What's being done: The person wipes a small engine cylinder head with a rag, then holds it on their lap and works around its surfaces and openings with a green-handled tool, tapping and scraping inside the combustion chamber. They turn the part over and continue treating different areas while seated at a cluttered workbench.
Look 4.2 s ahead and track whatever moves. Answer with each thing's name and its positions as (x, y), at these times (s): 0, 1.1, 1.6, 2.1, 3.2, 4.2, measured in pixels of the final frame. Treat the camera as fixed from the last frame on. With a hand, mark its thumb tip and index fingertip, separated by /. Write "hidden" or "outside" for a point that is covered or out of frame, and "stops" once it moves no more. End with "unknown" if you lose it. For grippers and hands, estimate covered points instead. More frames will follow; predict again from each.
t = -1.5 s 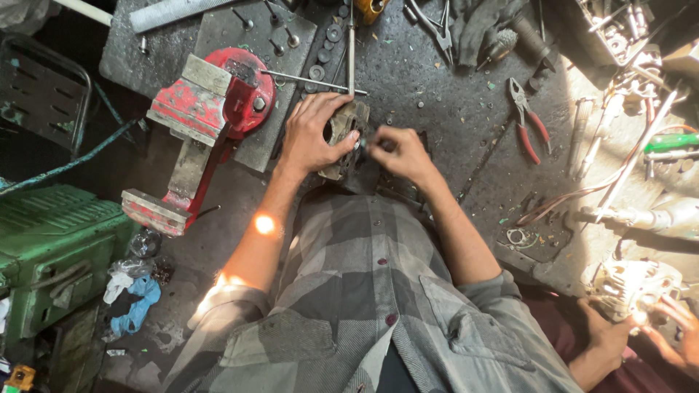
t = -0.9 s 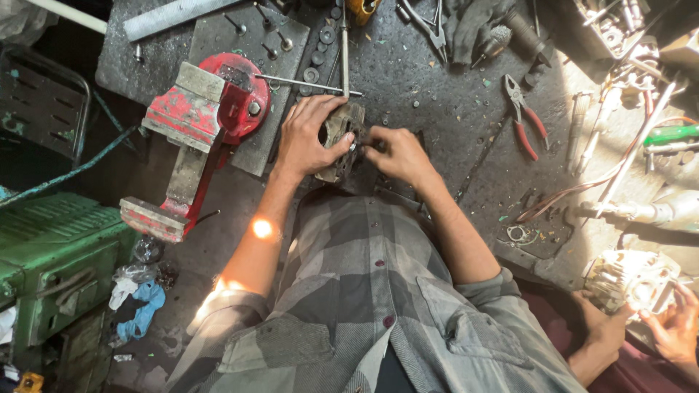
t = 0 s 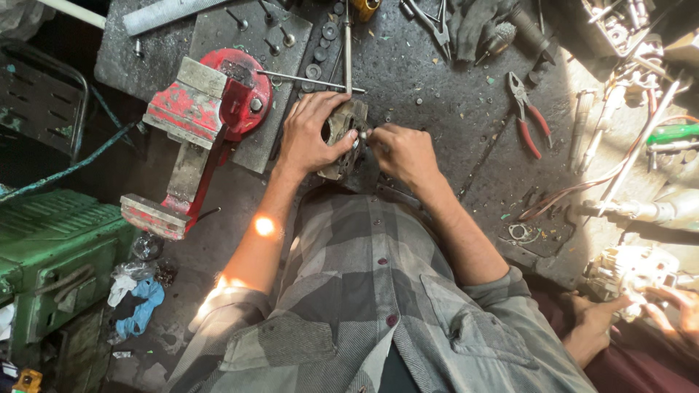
left hand: (357, 132)/(348, 92) (355, 133)/(346, 95) (357, 135)/(346, 94) (257, 223)/(258, 219) (253, 198)/(253, 203) (151, 112)/(136, 99)
right hand: (374, 141)/(375, 137) (361, 151)/(365, 147) (372, 134)/(373, 131) (405, 117)/(405, 113) (400, 121)/(401, 118) (417, 135)/(419, 131)

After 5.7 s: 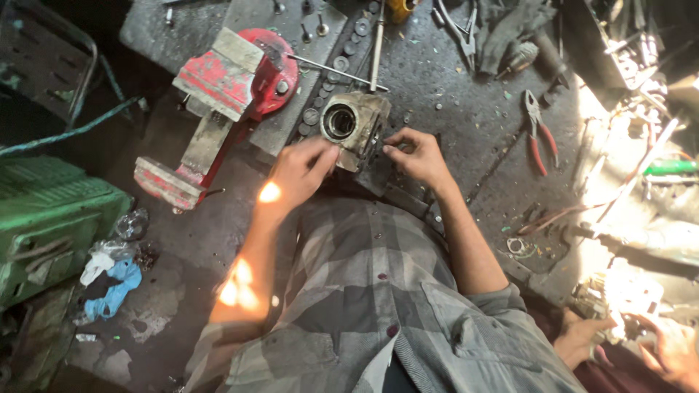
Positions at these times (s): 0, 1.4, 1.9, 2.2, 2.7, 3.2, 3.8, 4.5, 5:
small finned engine cylinder head: (354, 128) (368, 126) (387, 137) (379, 139) (378, 137) (378, 138) (368, 129) stops
short yellowish scraper blade: hidden hidden (420, 152) (406, 154) (397, 154) (398, 151) (402, 141) hidden hidden
left hand: (336, 148)/(334, 156) (378, 135)/(376, 93) (358, 138)/(370, 114) (352, 137)/(358, 108) (356, 134)/(350, 101) (381, 180)/(342, 115) (335, 114)/(332, 71) (390, 171)/(332, 107) (355, 169)/(359, 98)
right hand: (380, 142)/(381, 136) (415, 137)/(423, 120) (420, 150)/(427, 133) (406, 160)/(406, 149) (400, 146)/(401, 142) (400, 144)/(399, 137) (407, 145)/(401, 134) (392, 140)/(391, 133) (392, 135)/(391, 123)

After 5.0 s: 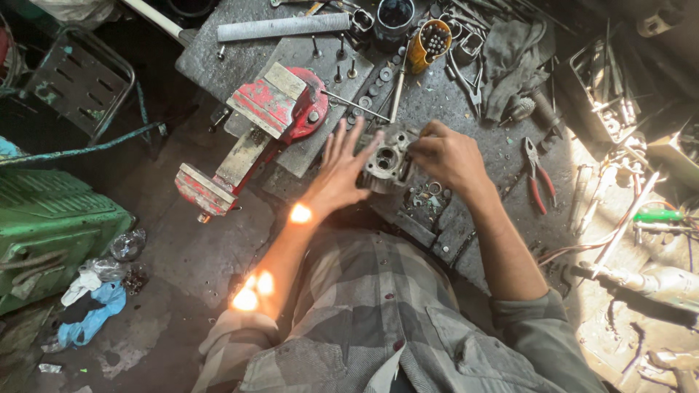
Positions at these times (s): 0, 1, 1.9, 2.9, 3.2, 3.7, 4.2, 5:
short yellowish scraper blade: hidden hidden hidden (429, 166) (425, 172) (413, 187) (411, 186) (433, 184)
left hand: (370, 197)/(380, 133) (351, 131)/(346, 105) (390, 201)/(373, 133) (398, 194)/(363, 127) (399, 195)/(360, 128) (399, 197)/(355, 136) (399, 197)/(357, 137) (407, 193)/(363, 128)
right hand: (408, 167)/(407, 157) (408, 160)/(402, 151) (420, 162)/(414, 151) (432, 164)/(428, 157) (421, 183)/(416, 178) (417, 188)/(416, 180) (415, 191)/(415, 184) (409, 190)/(417, 164)

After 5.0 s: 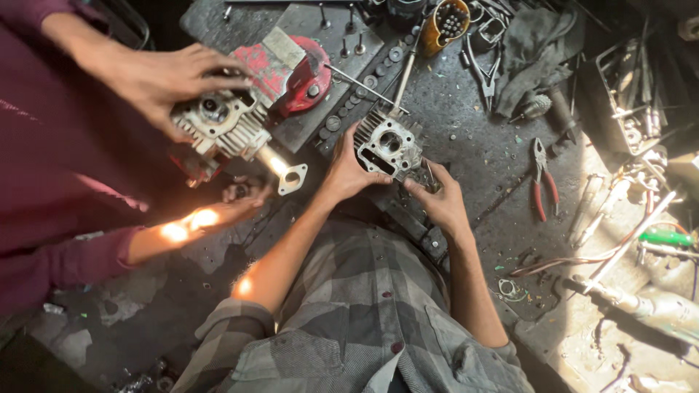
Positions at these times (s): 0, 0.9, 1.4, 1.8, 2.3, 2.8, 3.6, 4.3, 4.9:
small finned engine cylinder head: (389, 145) (503, 261) (516, 265) (522, 274) (526, 275) (513, 258) (529, 255) (535, 260) (534, 259)
short yellowish scraper blade: (429, 175) (531, 315) (541, 305) (529, 292) (538, 286) (534, 285) hidden hidden hidden
left hand: (400, 180)/(363, 108) (483, 292)/(496, 223) (495, 293)/(511, 222) (511, 304)/(527, 222) (511, 302)/(530, 229) (507, 279)/(497, 224) (537, 234)/(541, 221) (561, 232)/(561, 224) (553, 224)/(550, 217)
right hand: (403, 178)/(416, 152) (494, 304)/(512, 287) (530, 299)/(543, 294) (519, 290)/(529, 282) (530, 284)/(535, 274) (536, 276)/(538, 269) (531, 269)/(535, 260) (537, 270)/(538, 264) (583, 237)/(598, 226)

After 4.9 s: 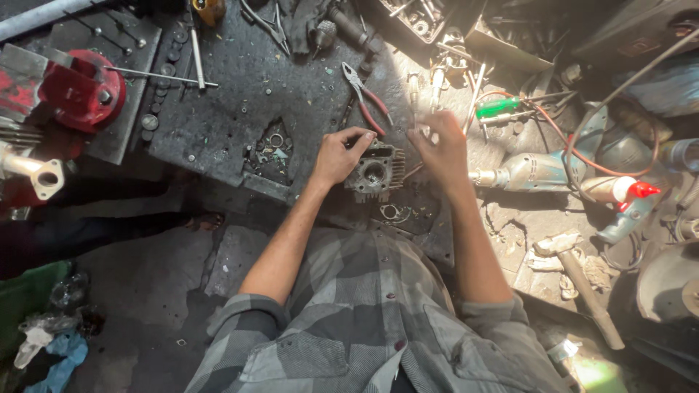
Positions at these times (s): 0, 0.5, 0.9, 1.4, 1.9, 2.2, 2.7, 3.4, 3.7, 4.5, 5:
small finned engine cylinder head: (377, 171) (376, 171) (376, 173) (373, 171) (378, 181) (368, 175) (364, 179) (361, 195) (366, 191) (377, 174) (382, 185)
green-handled screwdriver: (508, 106) (493, 109) (485, 117) (523, 124) (431, 180) (409, 185) (400, 191) (388, 199) hidden hidden (409, 209)
left hand: (373, 132)/(375, 128) (378, 140)/(377, 135) (380, 139)/(378, 135) (352, 162)/(344, 149) (375, 149)/(377, 138) (350, 148)/(343, 137) (358, 148)/(355, 138) (329, 172)/(320, 165) (360, 170)/(353, 156) (367, 156)/(364, 150) (360, 161)/(359, 152)
right hand: (405, 133)/(411, 117) (485, 107)/(485, 79) (478, 113)/(475, 93) (515, 126)/(528, 108) (481, 182)/(453, 181) (463, 188)/(440, 195) (387, 143)/(386, 154) (429, 205)/(411, 217) (403, 200)/(407, 207) (367, 194)/(373, 190) (442, 249)/(434, 250)

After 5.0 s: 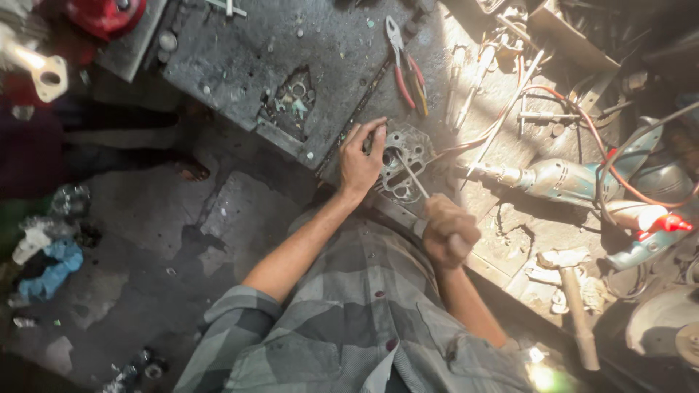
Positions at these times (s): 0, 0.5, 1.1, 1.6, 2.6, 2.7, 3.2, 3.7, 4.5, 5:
small finned engine cylinder head: (400, 159) (401, 166) (397, 171) (406, 162) (392, 157) (393, 149) (395, 126) (394, 133) (399, 141) (395, 130)
green-handled screwdriver: (422, 191) (418, 168) (419, 182) (420, 194) (428, 176) (431, 170) (485, 143) (416, 96) (405, 86) (471, 134)
left hand: (383, 128)/(384, 118) (387, 129)/(389, 117) (388, 128)/(390, 118) (385, 130)/(388, 120) (377, 197)/(371, 125) (384, 189)/(369, 115) (392, 164)/(373, 98) (395, 179)/(362, 104) (394, 187)/(368, 115) (385, 180)/(369, 99)
right hand: (448, 238)/(438, 237) (439, 161)/(441, 169) (396, 140)/(403, 138) (435, 237)/(434, 239) (457, 209)/(447, 182) (475, 198)/(459, 170) (559, 175)/(525, 159) (486, 99)/(457, 90) (472, 71)/(454, 55) (552, 120)/(545, 113)

